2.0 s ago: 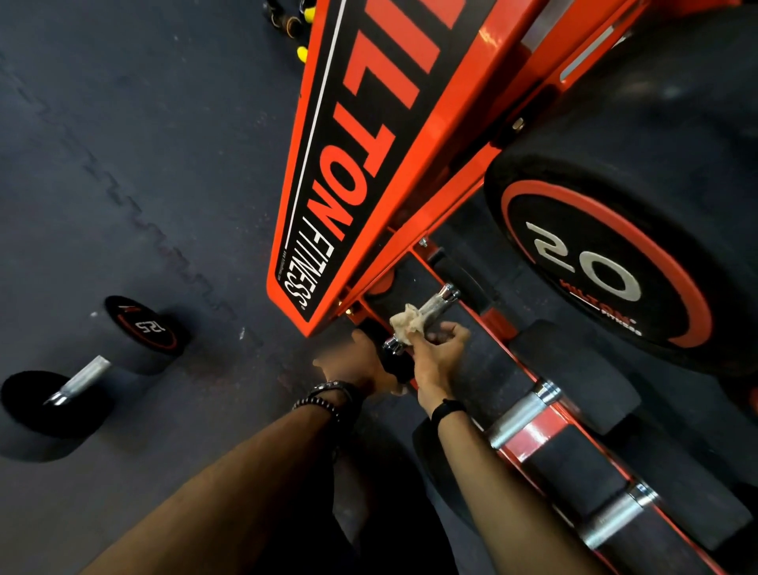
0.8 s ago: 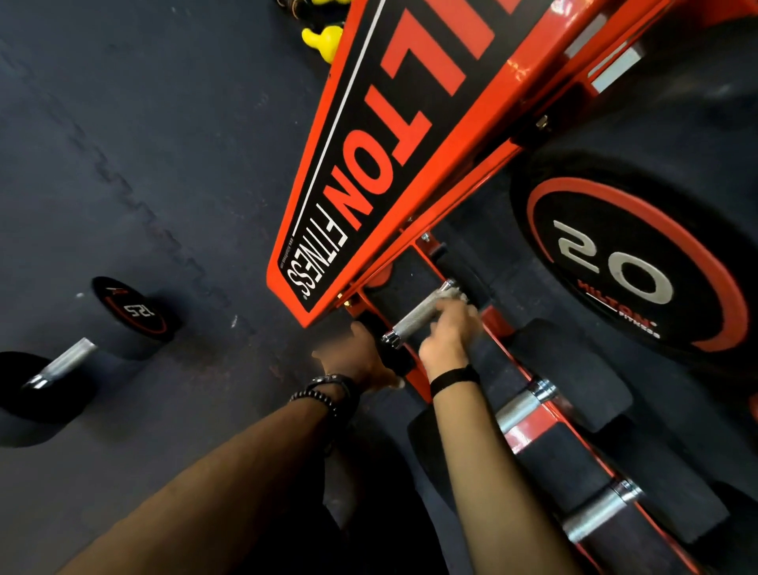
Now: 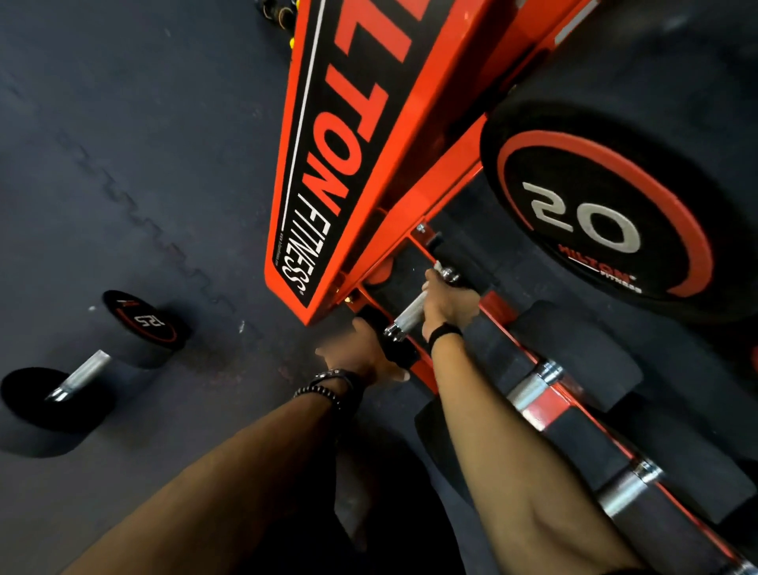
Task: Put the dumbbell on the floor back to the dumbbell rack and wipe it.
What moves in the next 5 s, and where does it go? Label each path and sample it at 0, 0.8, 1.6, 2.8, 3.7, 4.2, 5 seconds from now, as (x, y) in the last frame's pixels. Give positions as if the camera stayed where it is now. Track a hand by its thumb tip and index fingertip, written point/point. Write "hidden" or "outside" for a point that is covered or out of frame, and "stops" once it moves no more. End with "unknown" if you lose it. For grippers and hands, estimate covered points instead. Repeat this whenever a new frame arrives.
crumpled white wiping cloth: (438, 270) (491, 370) hidden (513, 441) (488, 407) (491, 421) hidden
left hand: (407, 378)/(357, 327) (450, 391)/(398, 364) (461, 395)/(452, 400) (476, 410)/(462, 403) (473, 400)/(451, 387) (471, 401)/(449, 396) (472, 412)/(452, 409)
right hand: (429, 269)/(430, 282) (504, 369)/(501, 360) (508, 399)/(506, 416) (533, 388)/(507, 419) (475, 402)/(486, 400) (498, 427)/(501, 428) (490, 388)/(488, 403)

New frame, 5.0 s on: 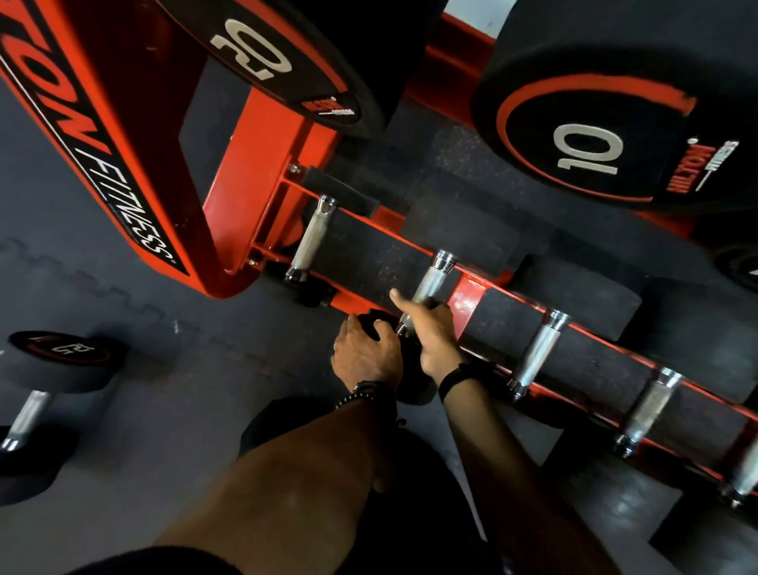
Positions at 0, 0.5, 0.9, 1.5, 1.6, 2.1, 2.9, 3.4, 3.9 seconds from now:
crumpled white wiping cloth: hidden hidden (406, 315) (428, 285) (440, 269) (418, 291) (400, 310) (405, 310) (452, 271)
right hand: (389, 292)/(403, 310) (384, 294)/(401, 298) (399, 320)/(430, 309) (440, 294)/(446, 286) (449, 286)/(446, 277) (405, 301)/(403, 298) (390, 291)/(397, 304) (403, 314)/(424, 303) (446, 285)/(452, 272)

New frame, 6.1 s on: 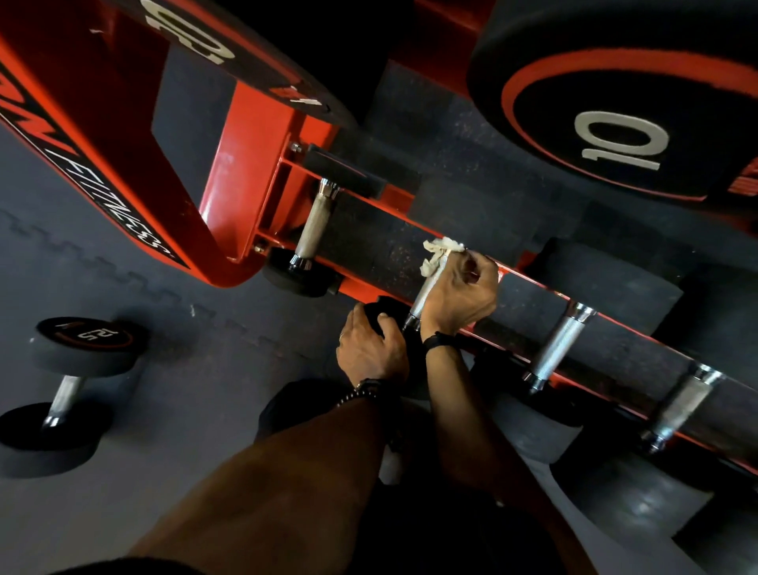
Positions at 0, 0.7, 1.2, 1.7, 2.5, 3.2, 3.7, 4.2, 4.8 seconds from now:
crumpled white wiping cloth: (441, 254) (451, 263) (434, 240) (452, 268) (572, 384) (535, 359) (527, 356) (543, 366) (533, 365)
left hand: (380, 313)/(374, 310) (382, 312)/(372, 306) (381, 313)/(373, 311) (378, 313)/(370, 313) (459, 356)/(434, 348) (445, 341)/(429, 350) stops
right hand: (456, 252)/(460, 254) (460, 278)/(469, 258) (418, 244)/(423, 240) (429, 278)/(434, 292) (570, 381)/(570, 415) (592, 320)/(532, 326) (509, 347)/(517, 337) (531, 394)/(543, 382) (519, 335)/(524, 339)

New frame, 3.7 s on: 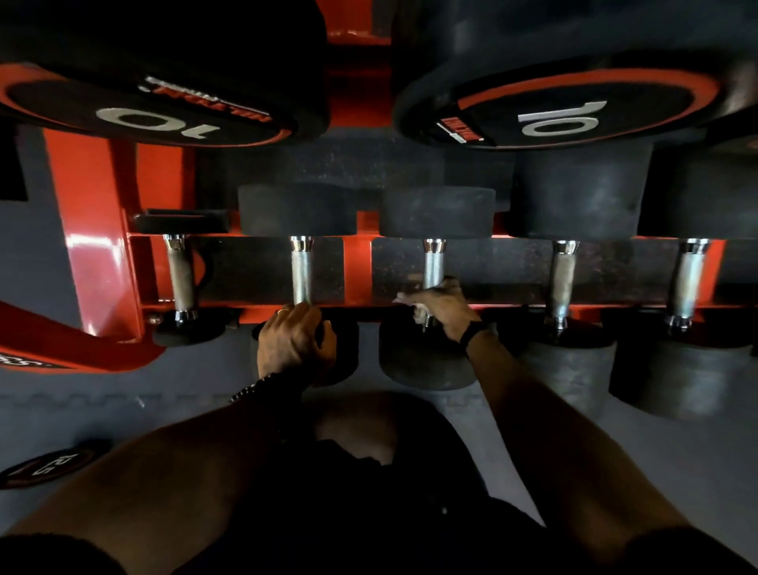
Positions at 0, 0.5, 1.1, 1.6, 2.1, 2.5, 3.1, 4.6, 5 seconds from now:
crumpled white wiping cloth: (419, 302) (437, 304) (424, 307) (412, 311) (424, 275) (414, 263) (418, 296) (416, 293) (442, 318)
right hand: (397, 302)/(406, 289) (434, 333)/(448, 317) (396, 288)/(409, 289) (406, 288)/(420, 292) (438, 281)/(432, 273) (414, 272)/(410, 270) (408, 284)/(409, 277) (426, 307)/(411, 287) (427, 316)/(420, 296)

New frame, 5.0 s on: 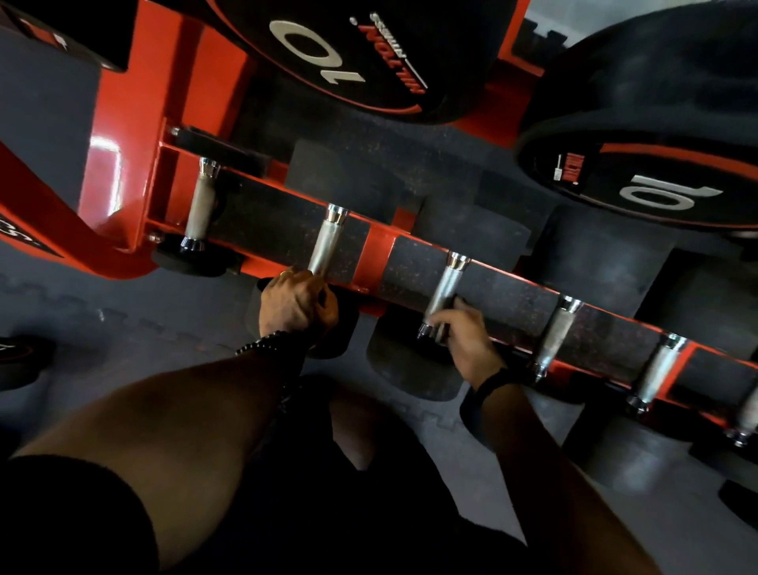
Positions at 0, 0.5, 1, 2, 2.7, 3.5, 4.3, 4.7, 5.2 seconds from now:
crumpled white wiping cloth: (442, 331) (459, 286) (431, 281) (452, 261) (454, 263) (486, 349) (599, 389) (549, 361) (539, 358)
left hand: (323, 300)/(316, 306) (321, 298)/(315, 306) (322, 300)/(317, 306) (320, 296)/(317, 304) (320, 297)/(317, 303) (330, 296)/(318, 307) (429, 328)/(391, 327) (431, 327)/(397, 325) (430, 329)/(400, 330)
right hand: (428, 325)/(427, 304) (438, 276)/(450, 268) (450, 254)/(455, 273) (417, 263)/(436, 261) (420, 259)/(442, 264) (491, 329)/(483, 346) (592, 380)/(612, 389) (549, 356)/(558, 350) (528, 328)/(534, 329)

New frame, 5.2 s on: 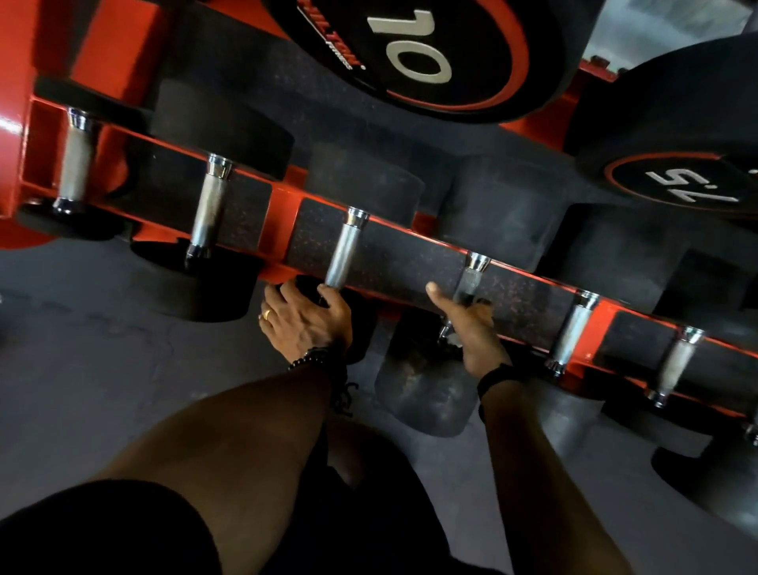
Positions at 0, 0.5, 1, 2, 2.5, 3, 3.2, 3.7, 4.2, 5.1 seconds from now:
crumpled white wiping cloth: (451, 322) (440, 320) (449, 323) (477, 290) (439, 318) (454, 305) (463, 282) (467, 283) (458, 301) (452, 302)
right hand: (430, 286)/(446, 292) (425, 290)/(431, 290) (443, 343)/(461, 330) (477, 286)/(466, 298) (448, 313)/(450, 311) (468, 304)/(473, 301) (474, 277)/(477, 274) (471, 292)/(475, 282) (456, 308)/(457, 310) (462, 303)/(464, 303)

